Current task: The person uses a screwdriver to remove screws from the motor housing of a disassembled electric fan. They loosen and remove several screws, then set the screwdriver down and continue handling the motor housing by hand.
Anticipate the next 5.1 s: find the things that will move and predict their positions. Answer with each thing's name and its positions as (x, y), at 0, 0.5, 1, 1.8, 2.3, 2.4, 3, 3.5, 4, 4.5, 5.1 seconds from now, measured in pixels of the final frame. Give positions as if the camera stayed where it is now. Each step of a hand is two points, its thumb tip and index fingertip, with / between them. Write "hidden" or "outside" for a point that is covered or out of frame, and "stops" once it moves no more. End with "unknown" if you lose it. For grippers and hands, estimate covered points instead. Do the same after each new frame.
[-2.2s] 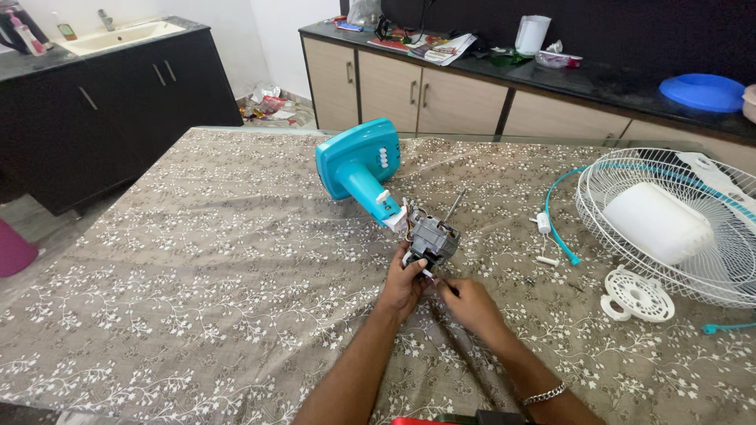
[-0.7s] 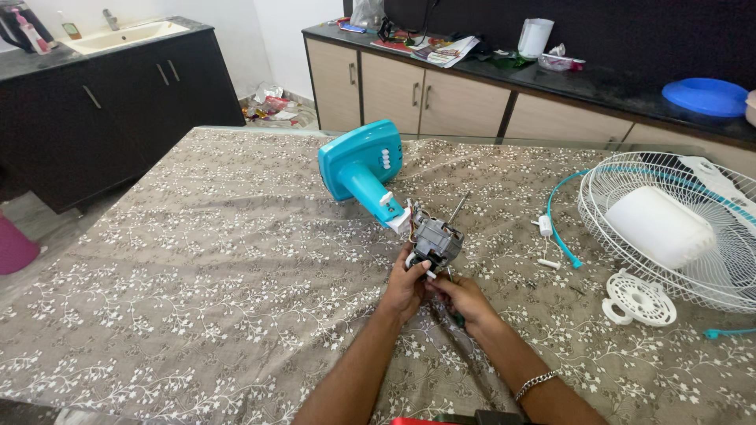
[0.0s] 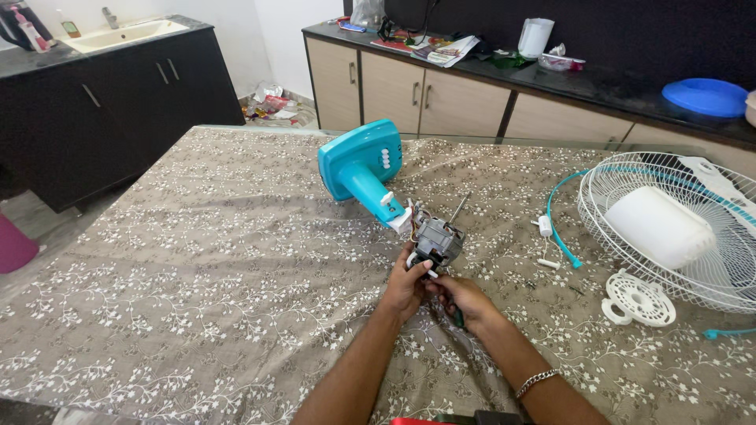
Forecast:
green-handled screwdriver: (456, 313) (457, 313) (457, 310) (453, 311) (454, 312) (454, 311) (455, 312) (454, 312) (454, 307) (451, 283) (455, 282)

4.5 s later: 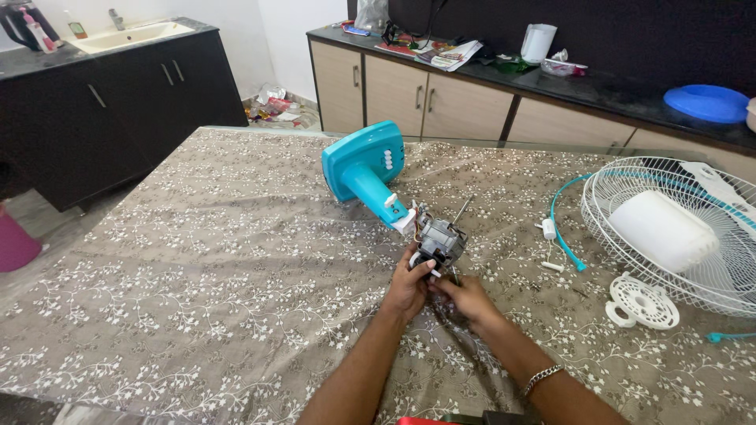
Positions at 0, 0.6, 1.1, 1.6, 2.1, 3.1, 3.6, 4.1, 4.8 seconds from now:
green-handled screwdriver: (455, 284) (458, 284) (456, 315) (488, 273) (554, 269) hidden hidden hidden hidden
black gearbox cover: (437, 262) (437, 262) (437, 262) (437, 262) (437, 262) (433, 270) (433, 270) (433, 271) (470, 276)
small metal screw: hidden hidden hidden (471, 265) (539, 274) hidden hidden hidden hidden
right hand: (436, 279)/(433, 285) (434, 286)/(436, 282) (437, 278)/(432, 283) (477, 273)/(474, 267) (541, 275)/(544, 272) (427, 291)/(433, 258) (428, 287)/(436, 257) (430, 289)/(439, 260) (464, 295)/(471, 256)

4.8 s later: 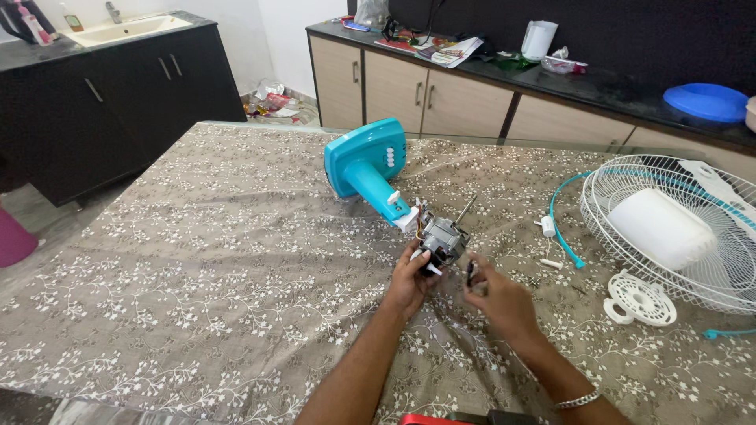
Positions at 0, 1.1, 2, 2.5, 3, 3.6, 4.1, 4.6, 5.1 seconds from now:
black gearbox cover: (470, 273) (549, 286) stops
white plastic gear shaft: (435, 269) (435, 269) (431, 274) (434, 277) (459, 267) (464, 296) (472, 279) (475, 271) (482, 259)
small white gear: hidden hidden hidden hidden (453, 302) (451, 300) (456, 278) (454, 264) (454, 247)
left hand: (426, 254)/(420, 239) (425, 251)/(422, 239) (419, 248)/(421, 242) (417, 248)/(423, 242) (413, 246)/(416, 241) (427, 258)/(414, 240) (434, 280)/(422, 262) (433, 259)/(424, 250) (452, 253)/(456, 237)
right hand: (464, 292)/(471, 254) (543, 266)/(538, 250) (428, 287)/(432, 271) (435, 284)/(435, 274) (476, 268)/(467, 269) (448, 311)/(448, 294) (453, 288)/(458, 278) (452, 274)/(457, 259) (476, 247)/(470, 241)

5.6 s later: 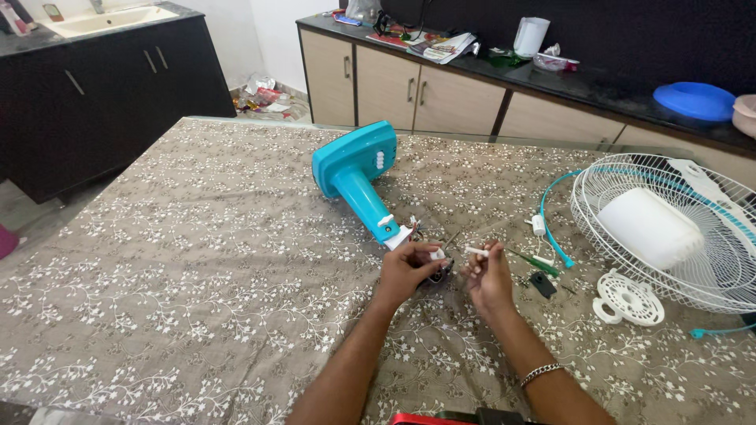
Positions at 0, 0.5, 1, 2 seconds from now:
white plastic gear shaft: (477, 251) (463, 256) (439, 265) (546, 236)
small white gear: (437, 255) (444, 262) (446, 266) (550, 240)
left hand: (441, 263)/(437, 248) (445, 272)/(443, 256) (447, 272)/(443, 257) (384, 236)/(373, 237)
right hand: (502, 245)/(485, 252) (478, 256)/(468, 252) (458, 266)/(452, 260) (558, 251)/(561, 248)

